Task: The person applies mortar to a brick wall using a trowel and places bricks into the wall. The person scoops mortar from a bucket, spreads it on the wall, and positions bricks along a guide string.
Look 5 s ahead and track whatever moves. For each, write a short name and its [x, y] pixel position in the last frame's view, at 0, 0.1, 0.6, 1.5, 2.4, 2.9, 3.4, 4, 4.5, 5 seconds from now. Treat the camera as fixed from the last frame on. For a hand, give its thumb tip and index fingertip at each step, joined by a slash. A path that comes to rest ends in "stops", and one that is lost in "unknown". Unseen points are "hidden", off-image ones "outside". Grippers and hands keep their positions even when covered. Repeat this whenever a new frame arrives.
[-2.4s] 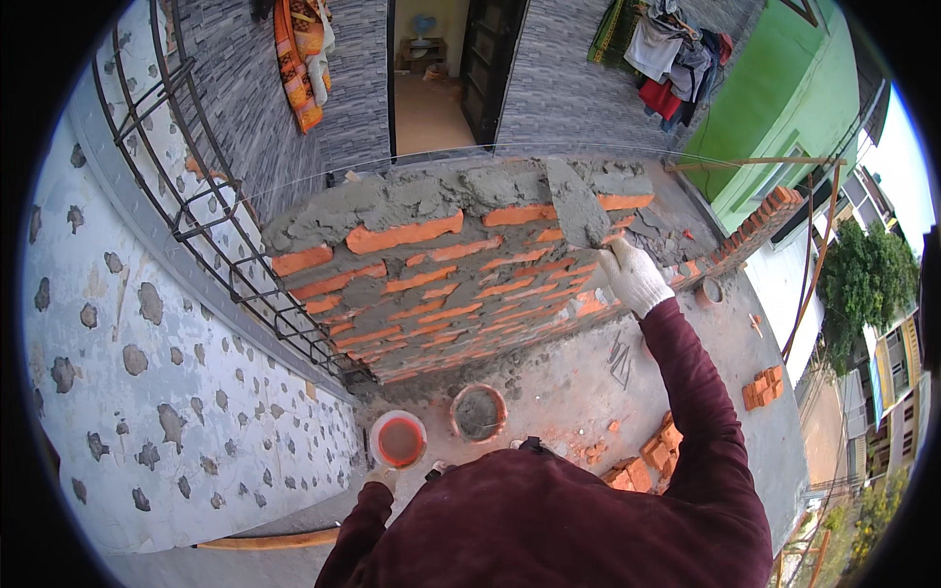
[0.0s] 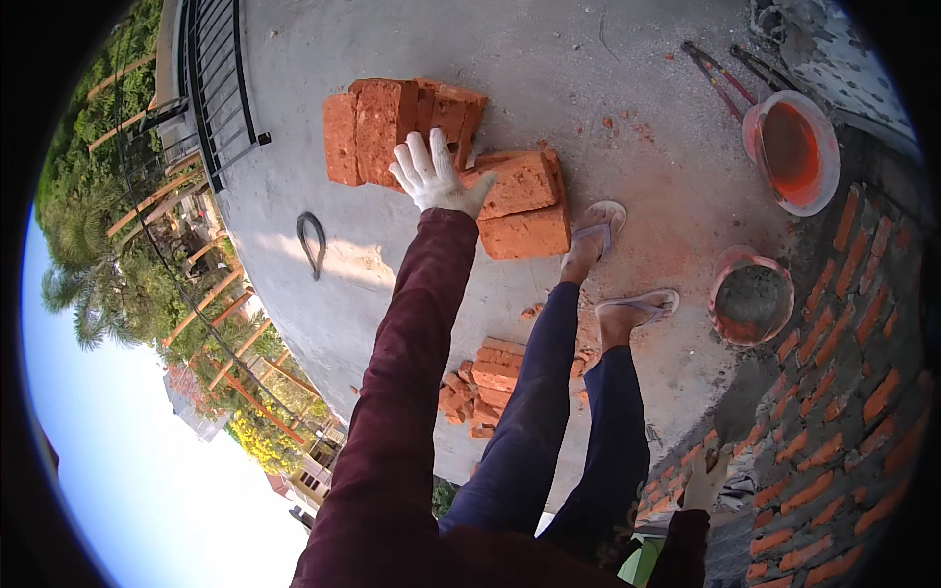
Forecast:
steel trowel with wooden handle: [729, 419] [735, 405] [752, 369] hidden hidden [721, 578] [708, 550] [728, 569] [766, 573] hidden
left hand: [490, 176]/[428, 128] [434, 134]/[348, 114] [435, 136]/[361, 128] unknown
right hand: [702, 453]/[715, 443] [702, 447]/[714, 436] [705, 421]/[726, 404] unknown

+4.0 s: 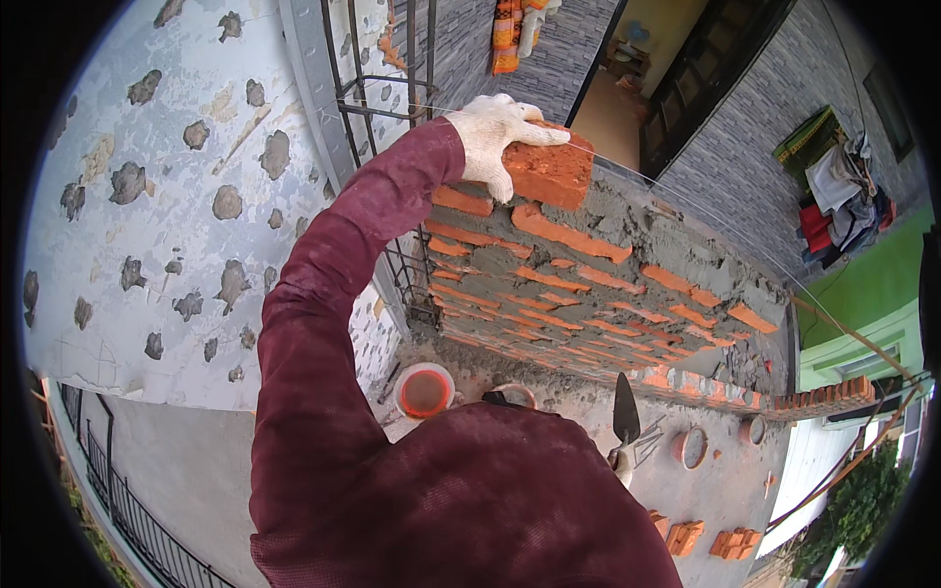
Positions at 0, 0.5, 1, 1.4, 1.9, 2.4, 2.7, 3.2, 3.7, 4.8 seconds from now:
steel trowel with wooden handle: [626, 420] [616, 396] [717, 302] outside outside [527, 43] [546, 6] [540, 19] [567, 31] [552, 21]
red clay brick: [532, 163] [513, 160] [499, 159] [501, 157] [503, 160] [507, 163] [508, 162] [514, 159] [510, 158] [506, 163]
left hand: [490, 194]/[564, 140] [474, 189]/[542, 133] [490, 191]/[520, 147] [503, 185]/[509, 149] [449, 191]/[398, 112] [454, 182]/[434, 102] [453, 187]/[429, 104] [458, 184]/[450, 118] [460, 179]/[444, 99] [451, 181]/[436, 103]
right hand: [603, 458]/[611, 458] [597, 437]/[602, 433] [677, 403]/[682, 369] [675, 32]/[658, 33] outside [501, 75]/[512, 74] [507, 50]/[517, 51] [515, 36]/[519, 42] [534, 42]/[533, 48] [525, 46]/[527, 57]

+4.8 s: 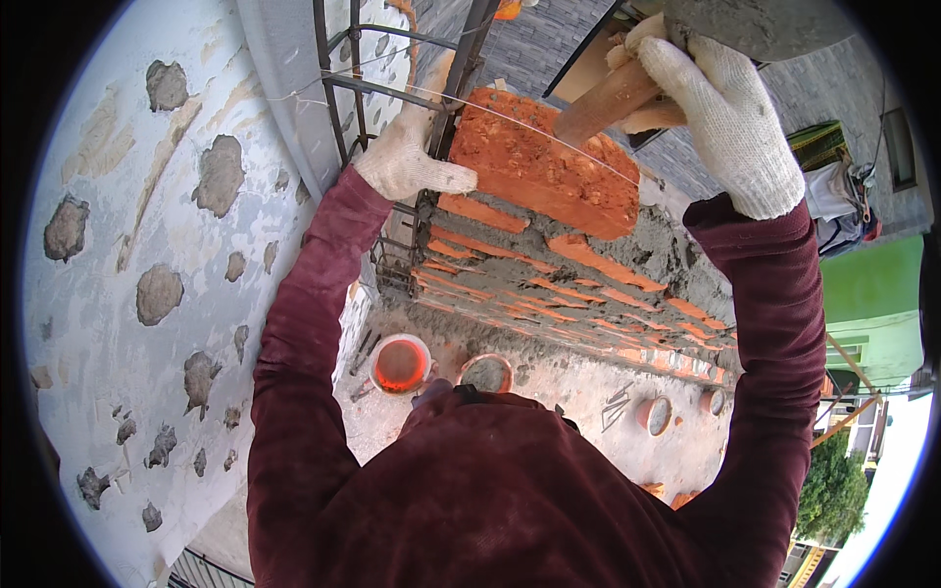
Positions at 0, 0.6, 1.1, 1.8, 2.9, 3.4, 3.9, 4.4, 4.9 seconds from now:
steel trowel with wooden handle: [698, 29] [657, 45] [669, 52] [646, 105] [502, 326] [557, 265] [578, 330] [590, 410] [702, 200]
red clay brick: [543, 162] [542, 166] [538, 166] [531, 162] [555, 167] [549, 162] [545, 166] [545, 166] [580, 186]
left hand: [478, 188]/[455, 67] [475, 191]/[472, 89] [474, 189]/[470, 97] [464, 183]/[456, 79] [558, 218]/[555, 171] [555, 211]/[541, 153] [512, 356]/[490, 312] [499, 535]/[483, 531] [574, 242]/[588, 179]
right hand: [654, 50]/[634, 54] [623, 42]/[620, 49] [659, 25]/[651, 36] [654, 79]/[643, 75] [525, 379]/[536, 361] [553, 336]/[564, 312] [582, 381]/[590, 363] [618, 437]/[618, 426] [726, 214]/[721, 182]

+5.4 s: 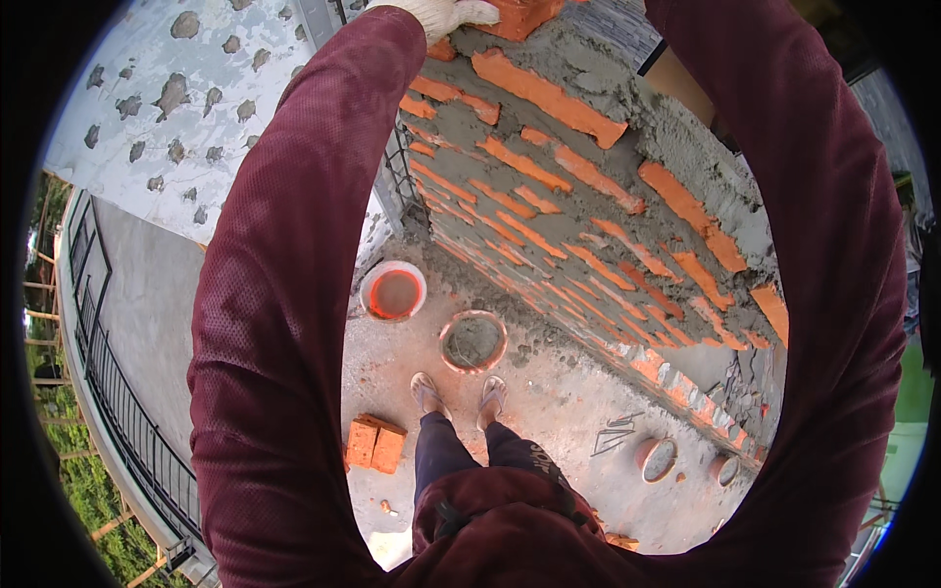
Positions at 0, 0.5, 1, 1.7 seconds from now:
red clay brick: [507, 13] [506, 20] [470, 36] hidden
left hand: [487, 13]/outside [486, 10]/outside [460, 339]/[452, 307] [407, 481]/[392, 476]
right hand: outside outside [741, 97]/[700, 66] [528, 474]/[528, 467]

